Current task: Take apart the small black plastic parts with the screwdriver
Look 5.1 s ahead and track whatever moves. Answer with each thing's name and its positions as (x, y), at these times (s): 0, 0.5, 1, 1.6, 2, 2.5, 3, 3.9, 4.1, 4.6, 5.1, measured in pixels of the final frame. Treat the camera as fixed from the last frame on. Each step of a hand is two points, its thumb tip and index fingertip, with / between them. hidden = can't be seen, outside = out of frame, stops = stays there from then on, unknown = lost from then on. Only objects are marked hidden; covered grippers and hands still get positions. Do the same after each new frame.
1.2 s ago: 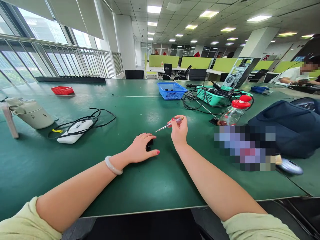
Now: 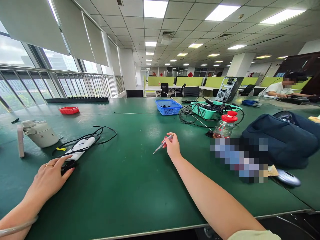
black plastic housing: (67, 167) (58, 169) (58, 172) (58, 172) (58, 172) (58, 172) (53, 167) (62, 166) (64, 166) (62, 168) (61, 169)
left hand: (73, 164)/(70, 155) (65, 168)/(64, 163) unknown

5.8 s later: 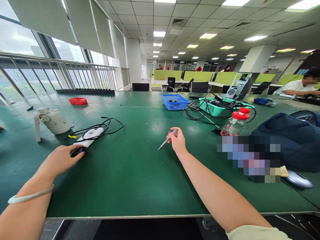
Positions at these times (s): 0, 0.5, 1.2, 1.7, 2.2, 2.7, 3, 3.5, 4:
black plastic housing: (77, 153) (77, 152) (145, 148) (152, 144) stops
left hand: (83, 151)/(81, 146) (84, 151)/(79, 147) (142, 149)/(146, 146) (153, 148)/(154, 139) (154, 147)/(156, 143) stops

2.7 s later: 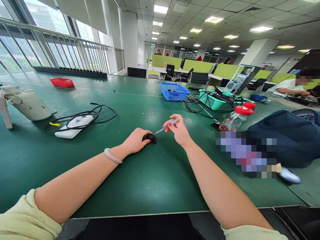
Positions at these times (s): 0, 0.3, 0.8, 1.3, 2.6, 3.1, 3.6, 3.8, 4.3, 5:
small screwdriver with clear handle: (167, 127) (167, 127) (166, 129) (164, 132) (163, 129) (163, 129) (162, 128) (162, 129) (159, 131) (161, 129)
right hand: (167, 122)/(171, 119) (167, 122)/(172, 119) (166, 122)/(172, 122) (168, 125)/(173, 125) (166, 127)/(164, 121) (166, 126)/(165, 119) (165, 127)/(163, 120) (165, 126)/(165, 120) (160, 129)/(161, 123) (161, 128)/(161, 125)

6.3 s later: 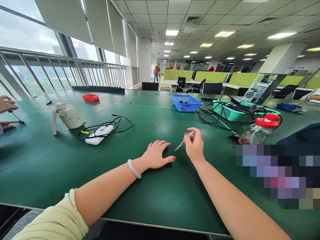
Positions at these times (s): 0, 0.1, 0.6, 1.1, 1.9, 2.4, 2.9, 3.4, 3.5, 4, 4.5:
black plastic housing: hidden hidden (151, 158) (88, 150) (84, 152) (89, 150) (83, 156) hidden hidden hidden (84, 153)
small black insert with metal pins: (167, 160) (167, 160) (129, 154) (92, 147) (94, 147) (95, 146) (95, 147) (95, 147) (95, 147) (95, 147) hidden
left hand: (174, 157)/(170, 144) (176, 162)/(172, 149) (154, 159)/(156, 157) (94, 150)/(94, 143) (92, 151)/(89, 149) (94, 150)/(92, 146) (94, 138)/(96, 137) (95, 142)/(95, 141) (95, 142)/(94, 141) (95, 143)/(92, 142) (92, 144)/(92, 143)

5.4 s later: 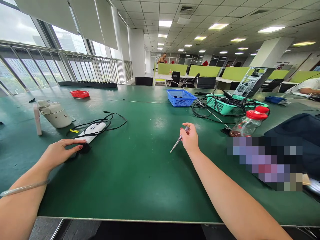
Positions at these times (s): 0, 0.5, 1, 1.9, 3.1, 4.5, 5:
black plastic housing: (73, 153) (75, 154) hidden hidden (73, 154) (82, 150) (90, 148)
left hand: (82, 146)/(83, 143) (80, 143)/(86, 140) (85, 138)/(79, 145) (86, 140)/(85, 139) (78, 148)/(71, 145) (85, 148)/(83, 144) (93, 145)/(96, 144)

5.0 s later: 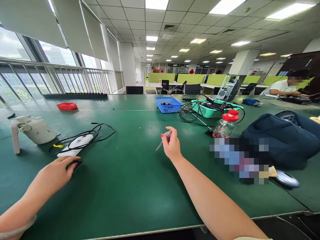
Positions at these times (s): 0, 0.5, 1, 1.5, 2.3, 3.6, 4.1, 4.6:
small screwdriver with clear handle: (163, 141) (160, 141) (158, 142) (155, 144) (150, 146) (157, 139) (160, 140) (160, 141)
black plastic housing: (74, 163) (148, 150) (146, 151) (147, 152) stops
left hand: (78, 160)/(82, 158) (146, 151)/(152, 139) (147, 155)/(149, 141) (147, 156)/(150, 144) (148, 155)/(148, 149) (149, 156)/(148, 151) stops
right hand: (162, 135)/(164, 129) (157, 140)/(156, 132) (157, 141)/(158, 133) (153, 144)/(152, 138) (150, 148)/(146, 137) (159, 137)/(160, 130) (162, 135)/(164, 129) (162, 136)/(165, 129)

